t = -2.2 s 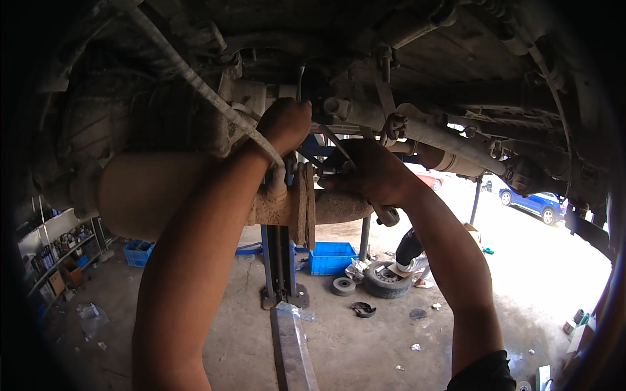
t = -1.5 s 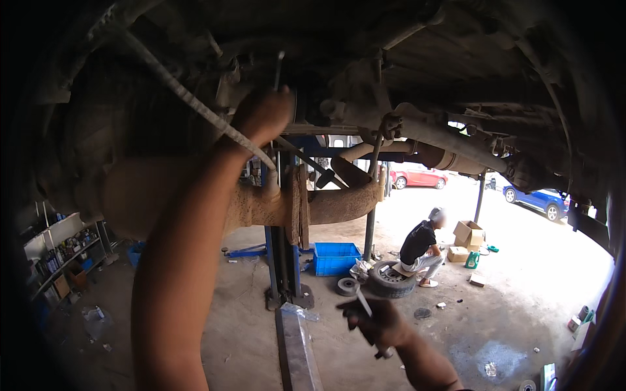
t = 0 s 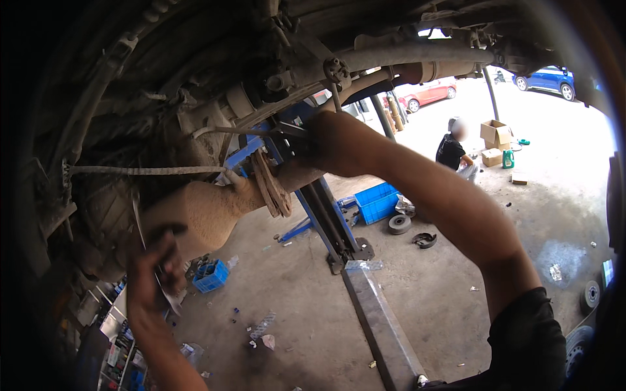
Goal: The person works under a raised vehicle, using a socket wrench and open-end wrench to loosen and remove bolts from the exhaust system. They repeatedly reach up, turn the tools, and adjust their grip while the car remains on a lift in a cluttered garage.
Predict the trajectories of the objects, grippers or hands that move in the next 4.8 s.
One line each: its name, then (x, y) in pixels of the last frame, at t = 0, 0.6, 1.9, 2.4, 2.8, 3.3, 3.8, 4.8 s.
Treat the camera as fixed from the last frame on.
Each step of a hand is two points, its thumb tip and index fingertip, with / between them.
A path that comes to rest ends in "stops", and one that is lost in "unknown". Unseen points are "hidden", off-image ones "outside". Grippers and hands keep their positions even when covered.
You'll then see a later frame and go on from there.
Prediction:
silver combination wrench: (150, 254) (217, 159) (221, 165) stops
ratchet socket wrench: (319, 142) (298, 139) (300, 136) (301, 134) (304, 136) (303, 137) (303, 137) (307, 133)
left hand: (172, 233)/(180, 240) (248, 158)/(240, 163) (249, 159)/(244, 162) stops
right hand: (298, 166)/(309, 152) (275, 162)/(285, 147) (275, 157)/(281, 147) (274, 156)/(285, 149) (277, 157)/(285, 149) (279, 162)/(288, 153) (280, 163)/(287, 153) (279, 155)/(295, 149)

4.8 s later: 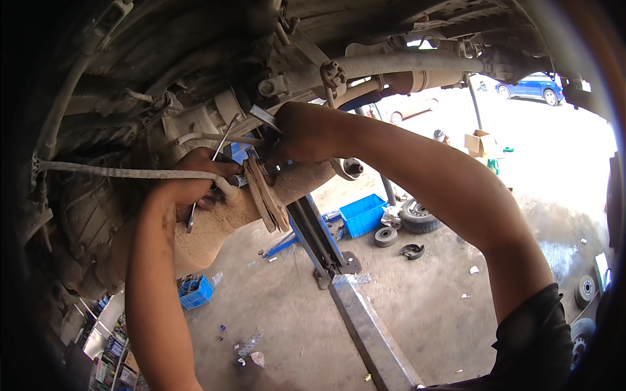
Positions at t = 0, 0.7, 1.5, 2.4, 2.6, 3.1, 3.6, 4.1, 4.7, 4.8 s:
silver combination wrench: (209, 171) (212, 169) (201, 169) (258, 371) outside outside outside outside outside outside
ratchet socket wrench: (303, 139) (296, 142) (296, 145) (371, 288) (375, 336) (412, 369) outside outside outside outside
rusty bolt: (246, 169) (248, 168) (237, 172) (283, 356) (327, 379) outside outside outside outside outside
small metal nut: hidden hidden hidden (343, 310) (352, 355) (400, 380) outside hidden hidden hidden
left hand: (235, 167)/(233, 175) (238, 169)/(235, 173) (231, 173)/(225, 168) (270, 367)/(262, 357) (318, 387)/(312, 382) outside outside outside outside outside
right hand: (273, 163)/(289, 156) (265, 163)/(278, 153) (266, 167)/(279, 166) (347, 315)/(348, 308) (358, 360)/(355, 354) (405, 381)/(401, 378) outside outside outside outside

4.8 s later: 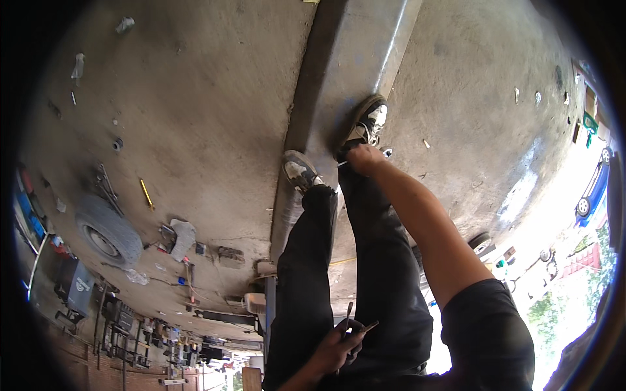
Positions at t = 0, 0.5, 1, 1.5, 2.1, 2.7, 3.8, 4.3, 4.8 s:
silver combination wrench: (344, 335) (327, 337) outside outside outside outside outside outside outside
ratchet socket wrench: (364, 158) (388, 197) outside outside outside outside outside outside outside
rusty bolt: (369, 328) (343, 334) outside outside outside outside outside outside outside
left hand: (361, 334)/(360, 332) (345, 327)/(344, 328) outside outside outside outside outside outside outside
right hand: (352, 160)/(354, 161) (369, 189)/(375, 183) outside outside outside outside outside outside outside

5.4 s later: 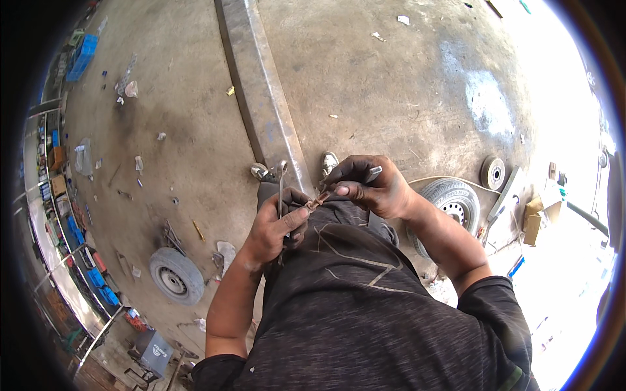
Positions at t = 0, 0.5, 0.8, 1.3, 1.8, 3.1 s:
silver combination wrench: (281, 212) (283, 213) (280, 208) (287, 198) (294, 200) (280, 186)
ratchet socket wrench: (372, 193) (365, 203) (346, 202) (338, 208) (331, 177) (323, 188)
rusty bolt: (318, 201) (317, 205) (319, 198) (308, 191) (314, 183) (312, 174)
left hand: (306, 209)/(307, 206) (304, 209)/(303, 209) (302, 202)/(298, 203) (295, 188)/(293, 192) (304, 188)/(295, 185) (283, 171)/(303, 181)
right hand: (337, 192)/(329, 181) (338, 207)/(331, 190) (333, 200)/(329, 188) (328, 200)/(322, 183) (320, 180)/(326, 193) (322, 165)/(324, 171)

